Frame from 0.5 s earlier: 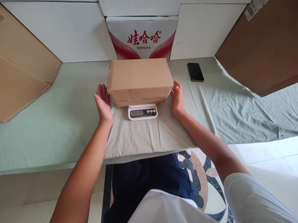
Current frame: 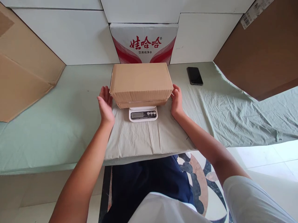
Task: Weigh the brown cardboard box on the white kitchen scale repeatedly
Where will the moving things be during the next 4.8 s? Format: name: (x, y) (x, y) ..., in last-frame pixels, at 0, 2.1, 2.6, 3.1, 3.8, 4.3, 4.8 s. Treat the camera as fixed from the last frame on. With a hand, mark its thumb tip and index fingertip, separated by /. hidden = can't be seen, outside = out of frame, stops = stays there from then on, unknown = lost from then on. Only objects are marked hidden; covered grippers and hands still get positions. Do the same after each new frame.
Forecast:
small brown cardboard box: (141, 84) (141, 84) (141, 84) (141, 84) (141, 85) (141, 74) (138, 69)
left hand: (90, 96)/(103, 86) (97, 96)/(107, 86) (98, 96)/(109, 85) (99, 96)/(109, 85) (102, 101)/(110, 86) (106, 89)/(116, 77) (112, 73)/(118, 69)

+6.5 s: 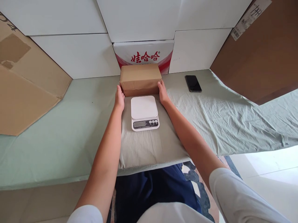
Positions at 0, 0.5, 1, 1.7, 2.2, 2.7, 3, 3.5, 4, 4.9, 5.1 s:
small brown cardboard box: (141, 80) (141, 80) (138, 71) (143, 95) (143, 95) (143, 95) (143, 95) (143, 95) (143, 95) (141, 89) (138, 71)
left hand: (115, 83)/(123, 80) (117, 82)/(125, 81) (112, 84)/(121, 80) (117, 115)/(123, 106) (118, 115)/(123, 105) (103, 113)/(103, 99) (104, 112)/(106, 99) (106, 113)/(110, 99) (108, 113)/(115, 102) (118, 108)/(123, 99) (108, 81)/(118, 79)
right hand: (159, 80)/(155, 76) (158, 80)/(155, 76) (158, 78)/(157, 66) (163, 112)/(164, 93) (163, 112)/(165, 93) (178, 104)/(180, 86) (173, 104)/(173, 90) (172, 103)/(170, 92) (171, 103)/(168, 94) (166, 99)/(165, 85) (162, 80)/(161, 69)

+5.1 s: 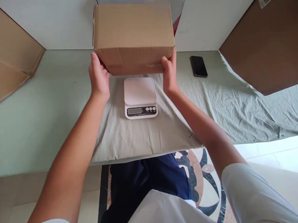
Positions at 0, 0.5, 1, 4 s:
small brown cardboard box: (134, 40) (138, 54) (137, 55) (140, 72)
left hand: (92, 51)/(107, 52) (109, 57)/(118, 58) (111, 59)/(115, 64) (103, 97)/(111, 80)
right hand: (167, 54)/(165, 39) (161, 57)/(159, 51) (160, 59)/(160, 53) unknown

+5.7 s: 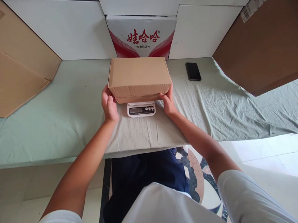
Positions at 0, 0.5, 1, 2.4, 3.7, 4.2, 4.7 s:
small brown cardboard box: (140, 80) (140, 80) (140, 82) (139, 78) (138, 63) stops
left hand: (110, 95)/(110, 84) (108, 95)/(108, 82) (102, 92)/(115, 82) (103, 93)/(115, 82) (107, 62)/(121, 61) (103, 65)/(115, 63) (111, 64)/(123, 66)

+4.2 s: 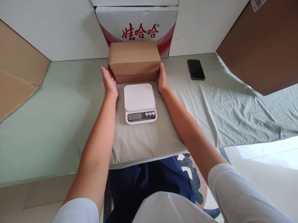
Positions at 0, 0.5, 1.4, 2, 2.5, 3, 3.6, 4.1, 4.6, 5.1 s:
small brown cardboard box: (135, 62) (134, 63) (140, 68) (137, 82) (138, 84) (137, 83) (137, 84) (137, 84) (137, 84) (140, 86)
left hand: (96, 67)/(110, 63) (104, 66)/(119, 67) (100, 92)/(118, 83) (103, 101)/(115, 94) (98, 108)/(115, 93) (93, 107)/(108, 91) (82, 104)/(92, 85) (85, 102)/(98, 84) (89, 104)/(106, 87) (103, 109)/(118, 95)
right hand: (163, 63)/(151, 60) (161, 63)/(150, 61) (176, 81)/(168, 64) (168, 93)/(162, 79) (168, 96)/(166, 78) (173, 93)/(168, 78) (199, 77)/(195, 71) (191, 79)/(185, 71) (183, 84)/(176, 75) (175, 91)/(163, 80)

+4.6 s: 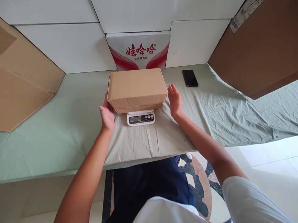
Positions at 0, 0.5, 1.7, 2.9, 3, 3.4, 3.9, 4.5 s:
small brown cardboard box: (137, 90) (139, 92) (137, 74) (137, 74) (137, 74) (134, 69) (135, 86) (135, 90)
left hand: (97, 107)/(111, 94) (108, 111)/(121, 100) (109, 74)/(121, 72) (108, 75)/(117, 73) (109, 75)/(119, 73) (105, 72)/(117, 70) (103, 110)/(115, 96) (103, 110)/(117, 98)
right hand: (177, 90)/(171, 83) (169, 95)/(159, 87) (154, 72)/(151, 69) unknown

